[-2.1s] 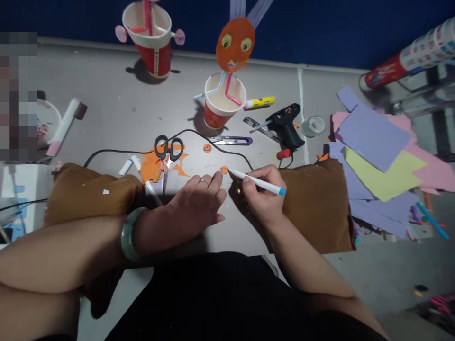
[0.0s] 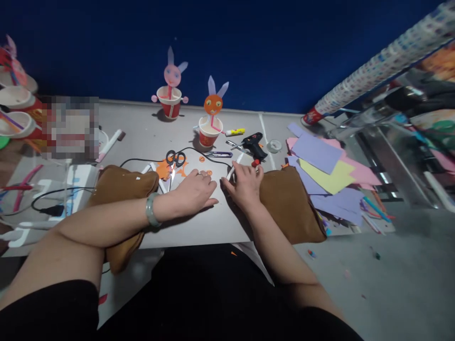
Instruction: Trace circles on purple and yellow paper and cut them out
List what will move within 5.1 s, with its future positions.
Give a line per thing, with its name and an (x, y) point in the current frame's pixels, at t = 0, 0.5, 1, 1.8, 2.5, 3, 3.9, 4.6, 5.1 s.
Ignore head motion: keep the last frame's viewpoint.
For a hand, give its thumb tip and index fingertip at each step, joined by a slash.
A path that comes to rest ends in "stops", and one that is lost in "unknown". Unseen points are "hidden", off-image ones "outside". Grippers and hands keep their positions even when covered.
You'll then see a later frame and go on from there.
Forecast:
small orange paper circle: (210, 172) (210, 172) (210, 172) (212, 162) (215, 150) (214, 151) (211, 169) stops
small orange paper circle: (201, 159) (201, 159) (201, 159) hidden hidden hidden hidden (210, 156) (211, 155)
left hand: (215, 198)/(208, 187) (189, 161)/(187, 160) unknown
right hand: (224, 177)/(230, 163) outside (243, 179)/(224, 172) (210, 171)/(209, 174) (216, 147)/(218, 149) (216, 143)/(214, 149) (215, 168)/(216, 169) (211, 160)/(213, 159) (214, 157)/(216, 159)

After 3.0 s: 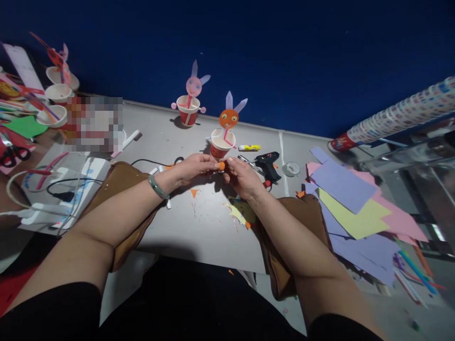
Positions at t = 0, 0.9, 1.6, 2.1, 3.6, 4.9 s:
small orange paper circle: (221, 166) (216, 181) stops
small orange paper circle: hidden hidden (218, 169) (218, 167) (208, 179) (208, 179)
yellow glue pen: (250, 147) (250, 147) (250, 147) (250, 147) (247, 145) (226, 175)
left hand: (222, 167)/(216, 168) (209, 170)/(208, 169) (216, 173)/(215, 167) (218, 167)/(214, 164) (207, 173)/(209, 170) (219, 213)/(221, 198)
right hand: (224, 158)/(222, 163) (221, 181)/(222, 182) (217, 173)/(220, 172) (220, 170)/(223, 173) (247, 147)/(251, 146) (225, 179)/(223, 176)

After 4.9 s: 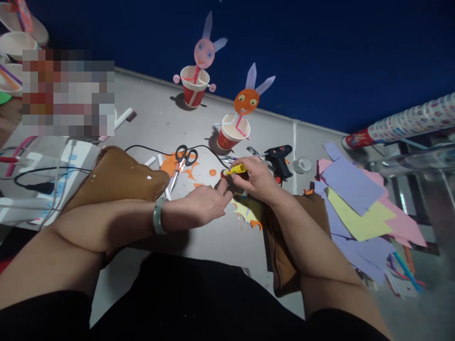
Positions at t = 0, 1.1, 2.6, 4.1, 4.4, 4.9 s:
yellow glue pen: (235, 170) (238, 169) (262, 153) (253, 153) (243, 158) (221, 171)
left hand: (223, 210)/(226, 194) (223, 215)/(223, 194) (220, 214)/(219, 198) (222, 216)/(220, 197) (222, 212)/(221, 195) (217, 210)/(218, 185)
right hand: (233, 174)/(231, 171) (235, 173)/(233, 169) (267, 145)/(265, 152) (248, 154)/(248, 152) (237, 159)/(239, 157) (219, 174)/(218, 170)

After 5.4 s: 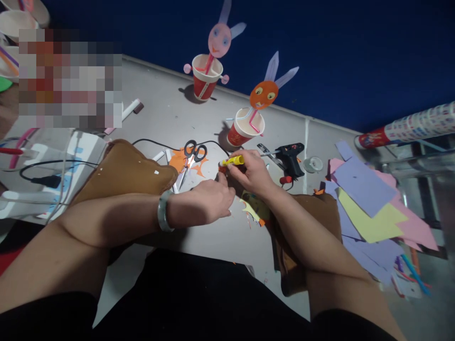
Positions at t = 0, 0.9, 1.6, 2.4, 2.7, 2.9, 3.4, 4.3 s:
small orange paper circle: (221, 170) (219, 171) (221, 169) (220, 168) (220, 169) (221, 168) (221, 170) (232, 178)
yellow glue pen: (233, 161) (230, 167) (237, 164) (235, 163) (231, 165) (238, 163) (234, 166) (251, 157)
left hand: (229, 211)/(223, 190) (228, 212)/(223, 190) (228, 211)/(222, 191) (227, 211)/(222, 191) (227, 212)/(223, 190) (227, 211)/(222, 190) (226, 210)/(222, 190) (261, 168)/(244, 159)
right hand: (229, 164)/(229, 160) (225, 171)/(224, 168) (230, 169)/(229, 165) (229, 167)/(229, 164) (228, 168)/(228, 166) (230, 167)/(230, 163) (229, 169)/(231, 167) (254, 163)/(251, 157)

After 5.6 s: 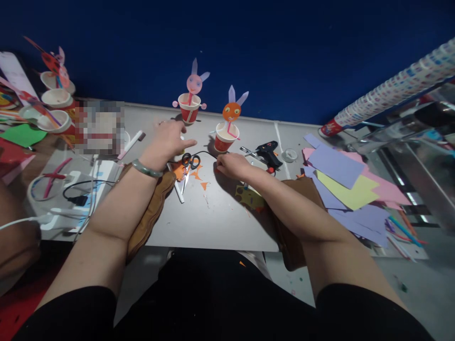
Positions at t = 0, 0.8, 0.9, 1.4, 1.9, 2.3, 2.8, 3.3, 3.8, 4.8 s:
small orange paper circle: hidden (228, 158) (230, 157) (231, 156) (229, 151) (244, 144) (245, 136) (243, 138) (243, 140) (242, 136)
left hand: (194, 141)/(186, 134) (228, 156)/(225, 163) (231, 159)/(229, 166) (233, 159)/(228, 163) (229, 151)/(223, 153) (226, 151)/(224, 147) (208, 139)/(206, 126) (209, 136)/(210, 133) (221, 138)/(217, 123) (221, 140)/(222, 135)
right hand: (219, 167)/(219, 168) (230, 158)/(230, 159) (234, 156)/(233, 158) (235, 155)/(235, 156) (228, 153)/(235, 155) (243, 144)/(248, 148) (244, 138)/(249, 139) (241, 140)/(246, 142) (241, 141)/(247, 143) (241, 136)/(245, 139)

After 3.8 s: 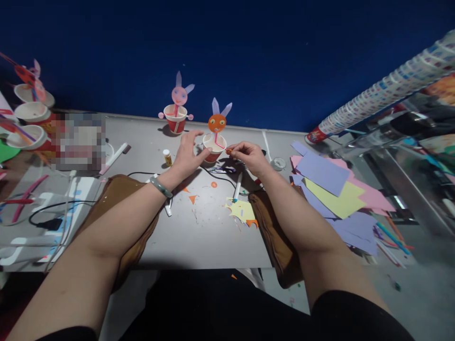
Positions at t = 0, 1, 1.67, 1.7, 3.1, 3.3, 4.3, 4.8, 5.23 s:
left hand: (208, 150)/(203, 134) (207, 151)/(209, 146) (208, 153)/(210, 149) (208, 153)/(210, 149) stops
right hand: (228, 152)/(234, 154) (227, 148)/(232, 150) (226, 148)/(233, 150) (226, 148)/(233, 150) (227, 152)/(232, 151) (227, 151)/(232, 152) (227, 151)/(234, 142) (226, 155)/(231, 147) (227, 152)/(230, 154)

